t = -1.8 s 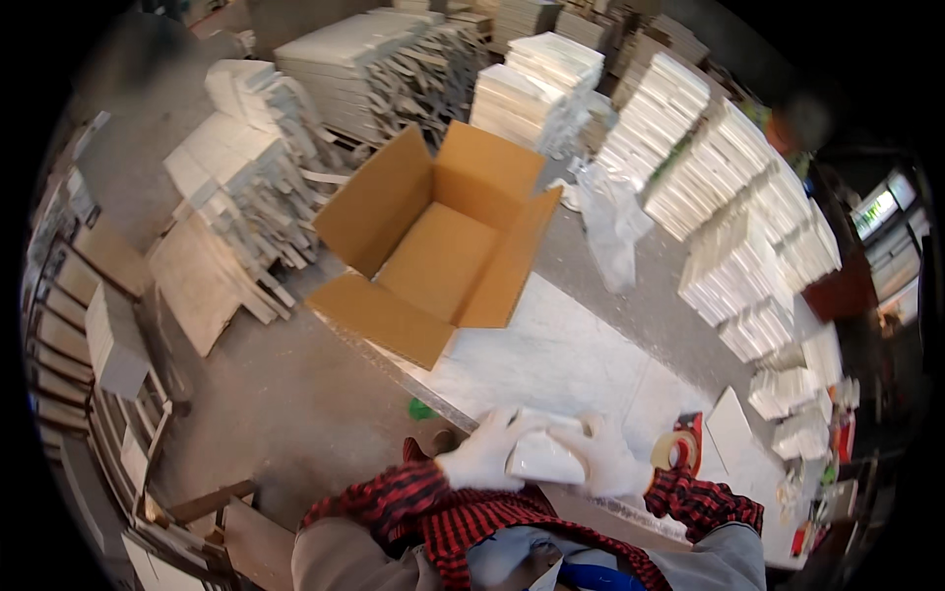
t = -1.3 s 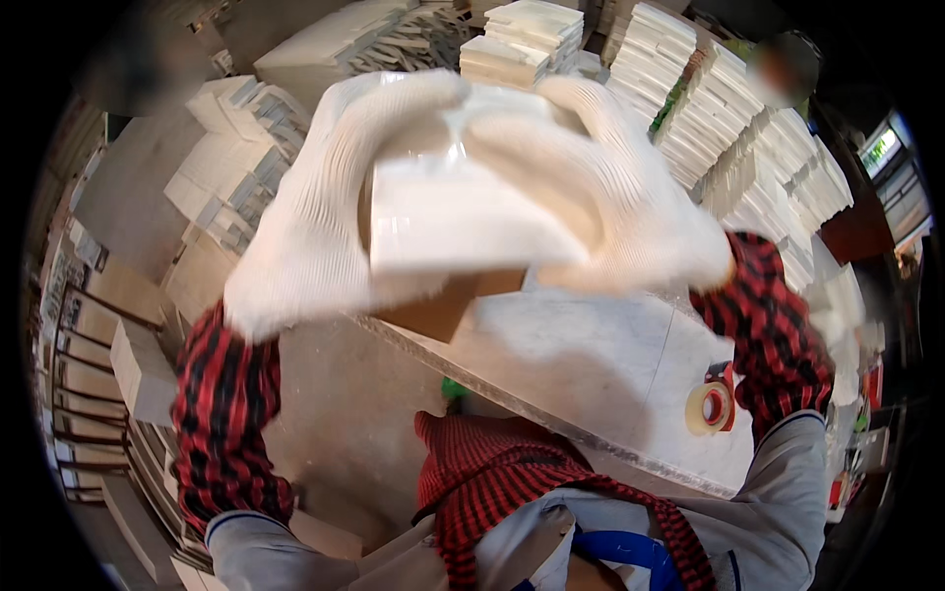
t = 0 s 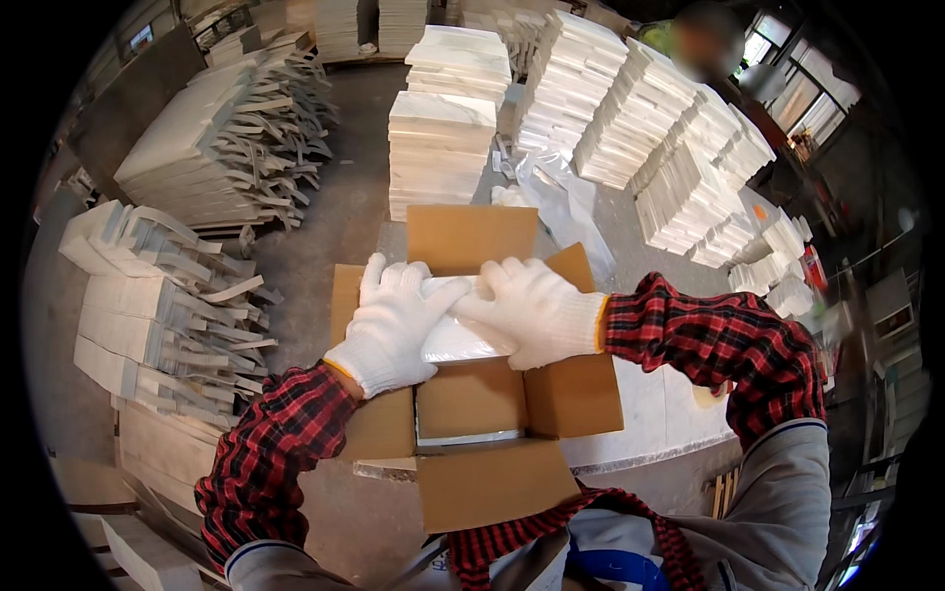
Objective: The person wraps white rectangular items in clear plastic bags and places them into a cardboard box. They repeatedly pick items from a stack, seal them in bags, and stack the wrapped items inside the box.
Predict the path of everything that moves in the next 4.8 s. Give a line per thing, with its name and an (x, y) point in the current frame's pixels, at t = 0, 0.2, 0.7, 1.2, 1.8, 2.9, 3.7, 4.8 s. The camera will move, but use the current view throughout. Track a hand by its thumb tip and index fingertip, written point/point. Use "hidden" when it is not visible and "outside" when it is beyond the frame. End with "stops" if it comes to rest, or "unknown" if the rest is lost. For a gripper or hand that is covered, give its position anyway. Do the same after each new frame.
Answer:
clear plastic sheet: hidden hidden hidden hidden hidden (577, 209) (613, 190) (570, 322)
pile of clear plastic sheets: (564, 204) (564, 204) (564, 204) (564, 204) (564, 204) (563, 191) (538, 202) (514, 186)
left hand: (428, 360)/(458, 284) (431, 358)/(458, 290) (426, 359)/(460, 287) (419, 360)/(440, 277) (578, 329)/(534, 241) (605, 241)/(584, 236) (543, 230)/(518, 216) (540, 192)/(532, 187)
right hand: (518, 348)/(460, 298) (515, 346)/(465, 299) (508, 338)/(493, 307) (494, 347)/(481, 319) (654, 412)/(643, 385) (598, 235)/(593, 242) (655, 191)/(648, 190) (646, 459)/(639, 458)

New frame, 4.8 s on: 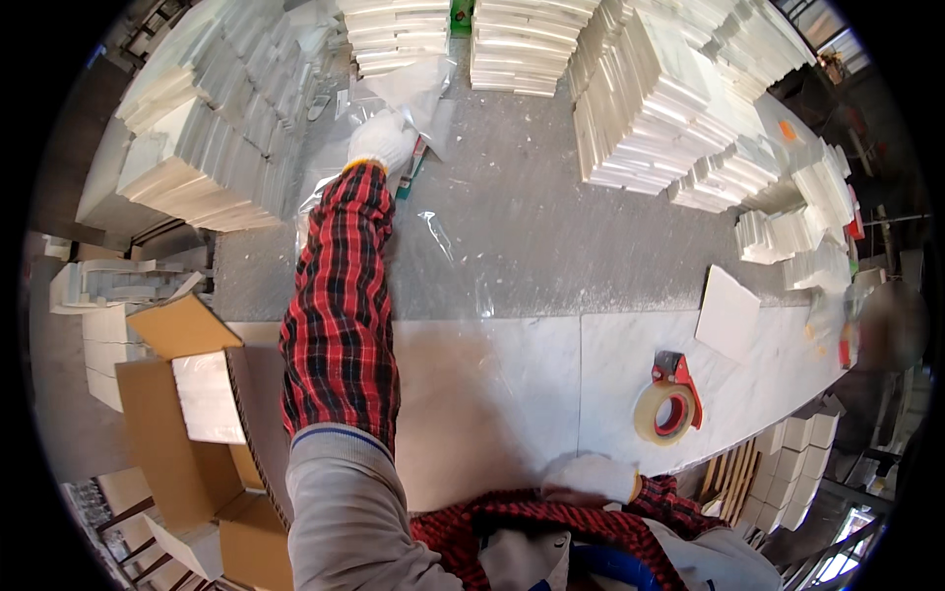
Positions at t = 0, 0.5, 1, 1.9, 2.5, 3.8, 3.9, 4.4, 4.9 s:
clear plastic sheet: (465, 303) (521, 452) (486, 484) (490, 398) (489, 409) (484, 388) (473, 382) (462, 383) (466, 370)
white rectangular tile: hidden hidden hidden hidden hidden (486, 437) (476, 425) (469, 411) (471, 413)
pile of clear plastic sheets: (376, 126) (354, 191) stops
left hand: (404, 128)/(403, 120) (445, 368)/(415, 342) (487, 443)/(484, 413) (499, 495)/(529, 466) (497, 422)/(510, 391) (441, 360)/(422, 298) (440, 354)/(424, 296) (440, 356)/(430, 316) (438, 343)/(427, 321)
right hand: (546, 499)/(542, 493) (529, 551)/(524, 542) (510, 557)/(514, 558) (490, 482)/(493, 455) (698, 182)/(700, 132) (511, 452)/(478, 426) (505, 438)/(467, 417) (499, 423)/(462, 404) (498, 423)/(466, 409)

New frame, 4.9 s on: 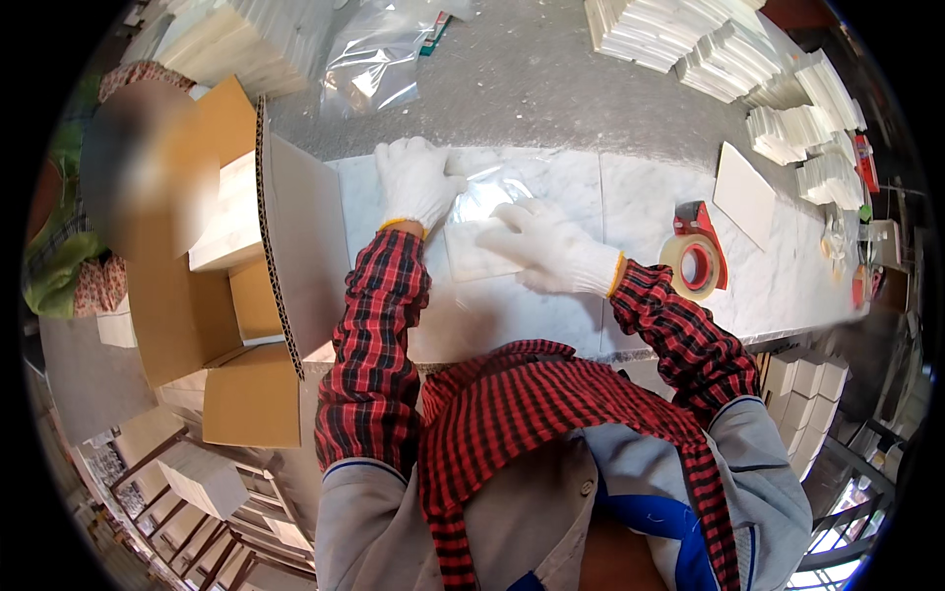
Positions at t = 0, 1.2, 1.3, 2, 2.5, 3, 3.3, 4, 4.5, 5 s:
clear plastic sheet: (487, 214) (491, 264) (493, 265) (502, 264) (497, 266) (504, 272) (502, 280) (501, 312) (499, 312) (518, 287)
white rectangular tile: (493, 248) (497, 246) (499, 248) (506, 251) (504, 246) (506, 248) (503, 245) (522, 250) (498, 256) (520, 249)
left hand: (459, 185)/(449, 166) (460, 272)/(463, 268) (460, 273)/(464, 270) (455, 254)/(461, 247) (467, 286)/(473, 284) (463, 286)/(467, 281) (472, 288)/(475, 281) (472, 280)/(443, 251) (457, 257)/(444, 240) (524, 268)/(529, 237)
right hand: (521, 262)/(488, 242) (553, 261)/(544, 250) (557, 264)/(546, 250) (547, 229)/(543, 227) (559, 266)/(560, 265) (556, 272)/(556, 266) (557, 271)/(556, 269) (513, 259)/(507, 242) (477, 289)/(471, 248) (498, 334)/(492, 321)

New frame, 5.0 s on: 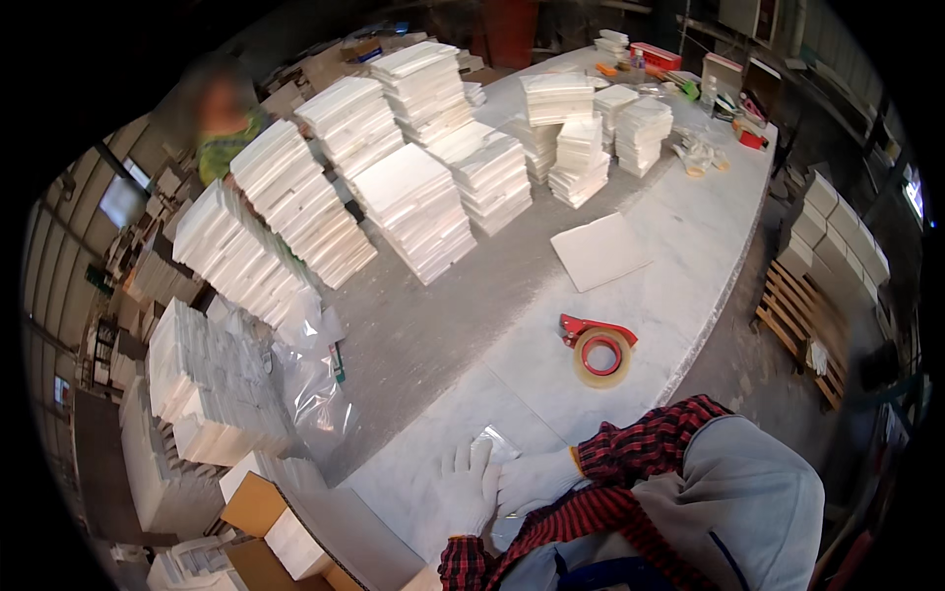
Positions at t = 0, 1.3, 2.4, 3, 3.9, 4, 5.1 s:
clear plastic sheet: (502, 480) (500, 468) (511, 489) (517, 503) stops
white rectangular tile: (484, 458) (490, 461) (465, 485) hidden hidden hidden hidden
white rectangular tile: hidden (400, 190) (450, 454) (474, 476) (480, 458) (477, 462) (488, 458)
left hand: (495, 467)/(485, 446) (512, 472)/(495, 451) (528, 488)/(521, 467) (486, 494)/(455, 466) (442, 490)/(428, 484) (448, 495)/(419, 487) (490, 487)/(448, 456)
right hand: (518, 515)/(509, 510) (423, 215)/(417, 170) (481, 471)/(456, 426) (488, 485)/(458, 455) (475, 470)/(479, 433) (476, 476)/(476, 436) (571, 519)/(571, 504)

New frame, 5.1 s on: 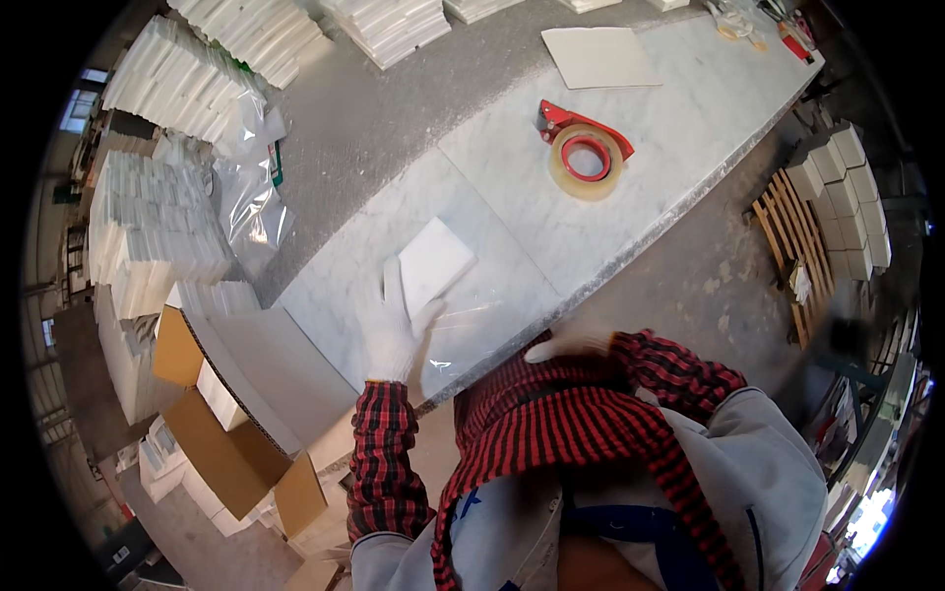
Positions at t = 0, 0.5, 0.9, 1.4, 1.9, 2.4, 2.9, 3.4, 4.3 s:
clear plastic sheet: (465, 332) (476, 403) (355, 285) (411, 239) (398, 246) (382, 244) (375, 232) stops
white rectangular tile: (431, 263) (425, 267) (405, 300) (417, 278) (417, 278) (417, 278) (424, 272) (424, 276) hidden
white rectangular tile: hidden hidden hidden hidden hidden hidden hidden outside (419, 288)
left hand: (436, 304)/(388, 262) (418, 306)/(398, 268) (412, 315)/(390, 287) (380, 278)/(387, 279) (371, 270)/(365, 262) (351, 275)/(332, 255) (403, 281)/(404, 268) (408, 284)/(411, 270) (357, 262)/(393, 245)
right hand: (526, 356)/(529, 338) (514, 391)/(499, 398) (361, 220)/(352, 237) (419, 209)/(426, 178) (408, 221)/(392, 209) (411, 229)/(406, 223) (334, 28)/(329, 11) outside (442, 319)/(402, 275)

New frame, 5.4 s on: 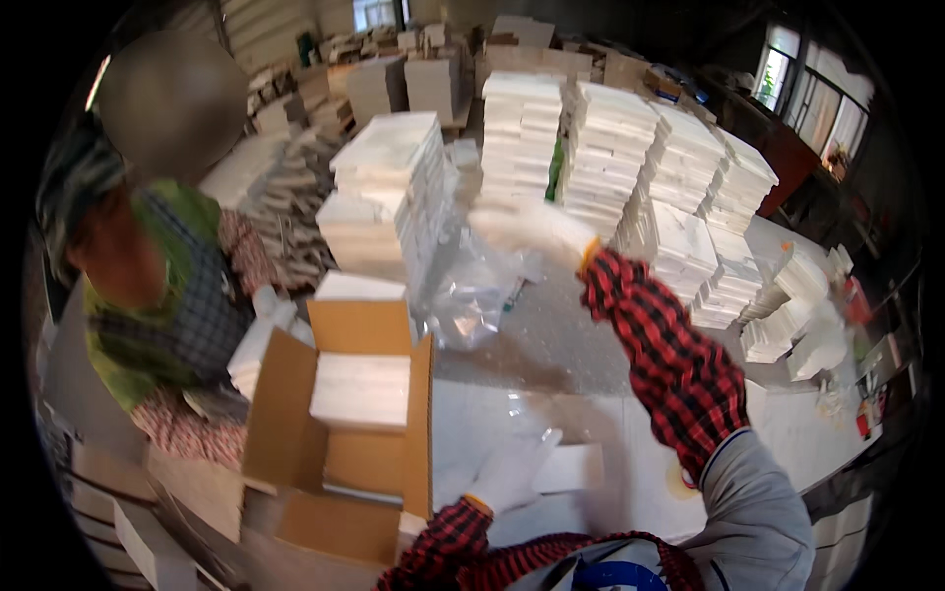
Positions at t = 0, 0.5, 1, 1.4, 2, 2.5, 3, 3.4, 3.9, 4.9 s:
clear plastic sheet: (543, 406) (543, 406) (543, 406) (543, 406) (543, 406) (543, 406) (567, 409) (536, 379) (567, 445) (560, 489)
white rectangular tile: (561, 467) (569, 466) (577, 466) (571, 468) (573, 471) (573, 470) (581, 465) (567, 469) stops
left hand: (549, 478)/(558, 434) (549, 474)/(551, 460) (546, 486)/(563, 435) (540, 487)/(557, 439) (540, 486)/(557, 435) (540, 487)/(555, 442) (556, 466)/(564, 429) (516, 421)/(483, 388) (520, 475)/(521, 457) (575, 495)/(586, 447)
right hand: (488, 220)/(487, 210) (473, 323)/(439, 330) (664, 355)/(670, 332) (703, 264)/(723, 251) (698, 245)/(712, 243) (663, 249)/(676, 249) (587, 398)/(601, 391) (583, 397)/(574, 383) (617, 468)/(603, 453) (552, 548)/(543, 543)

